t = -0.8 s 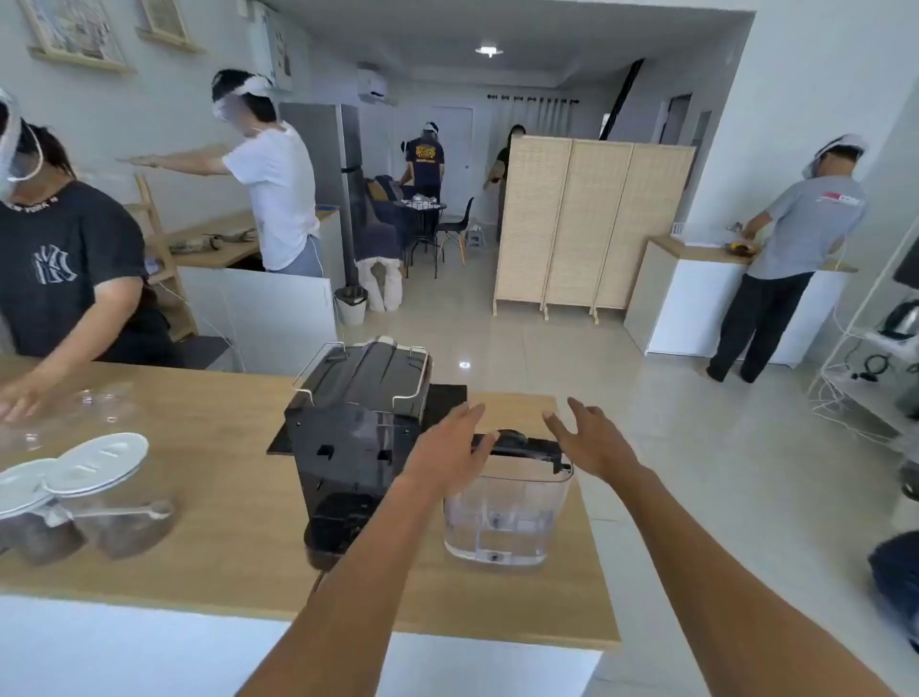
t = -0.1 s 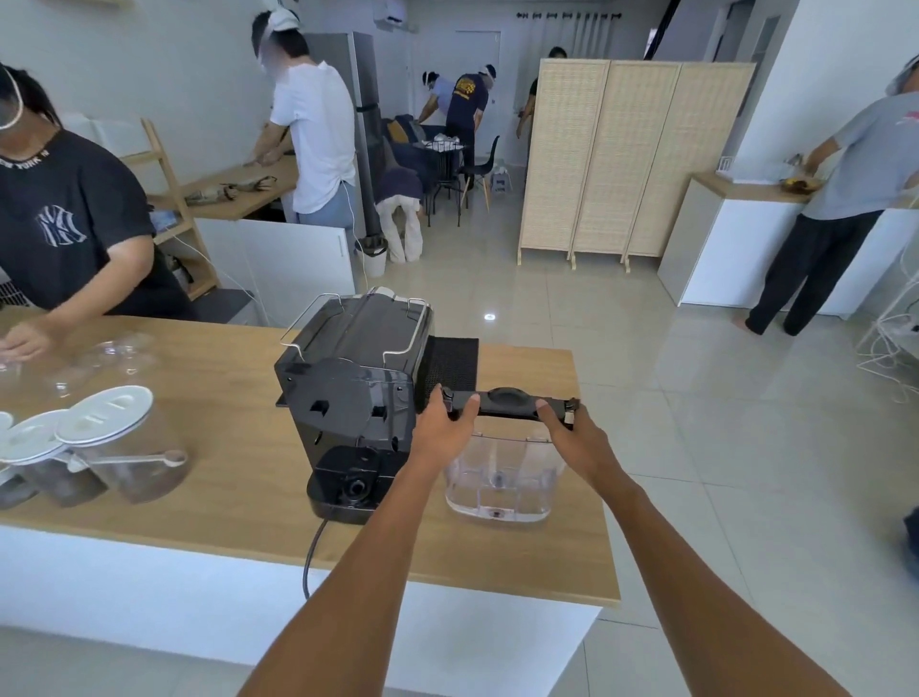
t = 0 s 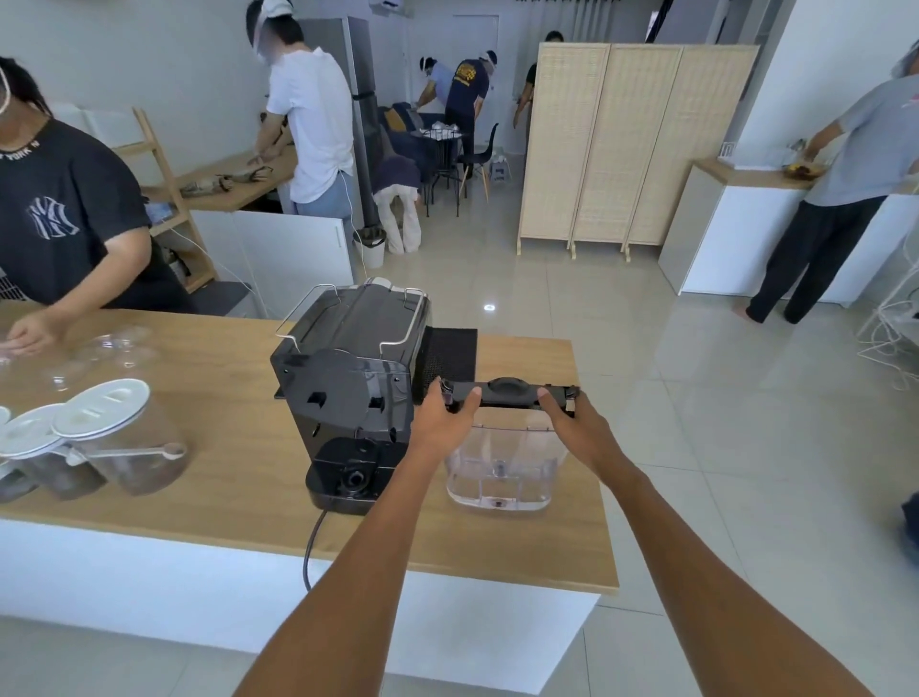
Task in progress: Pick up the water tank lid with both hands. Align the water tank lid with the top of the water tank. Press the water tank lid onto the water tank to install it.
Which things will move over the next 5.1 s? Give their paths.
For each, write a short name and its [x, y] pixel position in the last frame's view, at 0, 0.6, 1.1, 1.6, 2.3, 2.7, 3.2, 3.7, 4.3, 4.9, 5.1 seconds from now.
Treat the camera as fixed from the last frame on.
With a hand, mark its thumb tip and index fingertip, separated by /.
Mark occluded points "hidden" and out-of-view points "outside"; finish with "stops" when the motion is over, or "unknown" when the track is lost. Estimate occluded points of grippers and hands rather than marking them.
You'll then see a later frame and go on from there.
clear water tank with black lid: [504, 444] [508, 438] [508, 441] [511, 443] [509, 443] [510, 441] [511, 436] [507, 439] [409, 429] [306, 406] [301, 406]
left hand: [477, 385]/[437, 375] [480, 393]/[438, 376] [475, 383]/[455, 389] [449, 358]/[445, 409] [449, 398]/[449, 373] [459, 411]/[447, 375] [489, 429]/[469, 378] [485, 436]/[460, 376] [373, 433]/[339, 370] [294, 392]/[269, 339] [289, 390]/[266, 340]
right hand: [541, 389]/[552, 395] [550, 394]/[569, 366] [558, 390]/[573, 380] [583, 362]/[568, 389] [574, 400]/[577, 372] [566, 411]/[576, 377] [534, 442]/[570, 381] [525, 447]/[564, 387] [442, 441]/[492, 365] [354, 406]/[408, 343] [349, 405]/[404, 345]

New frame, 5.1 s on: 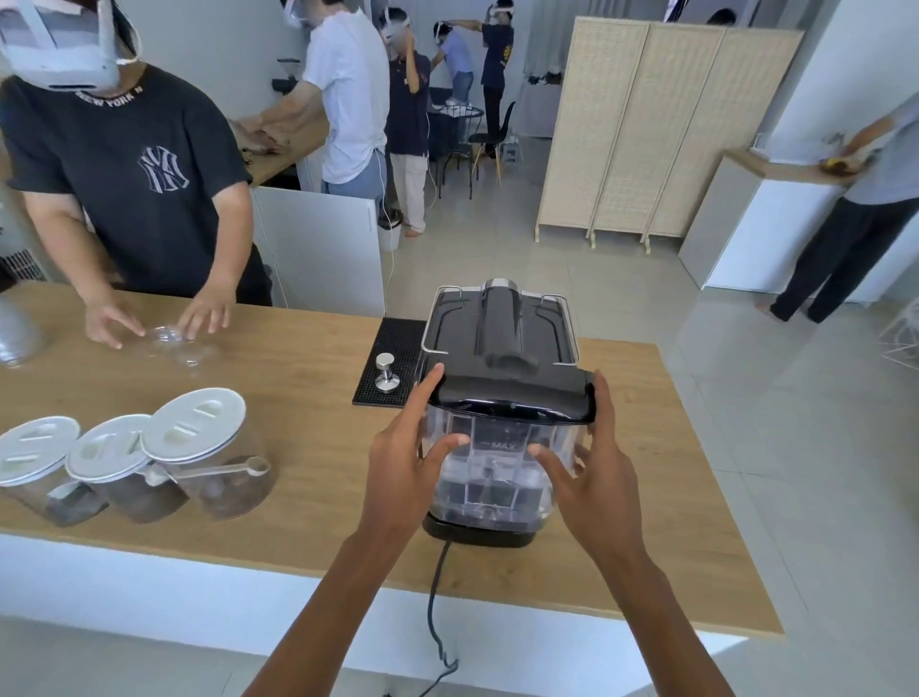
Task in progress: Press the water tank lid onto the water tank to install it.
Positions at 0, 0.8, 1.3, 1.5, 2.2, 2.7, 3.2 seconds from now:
left hand: [465, 423]/[433, 361] [457, 425]/[427, 365] [459, 423]/[426, 362] [457, 431]/[427, 370] [459, 425]/[425, 364] [452, 454]/[425, 391] [451, 449]/[418, 387]
right hand: [531, 441]/[599, 372] [525, 441]/[583, 373] [527, 441]/[582, 371] [525, 448]/[579, 378] [527, 441]/[581, 371] [521, 457]/[580, 395] [519, 460]/[589, 397]

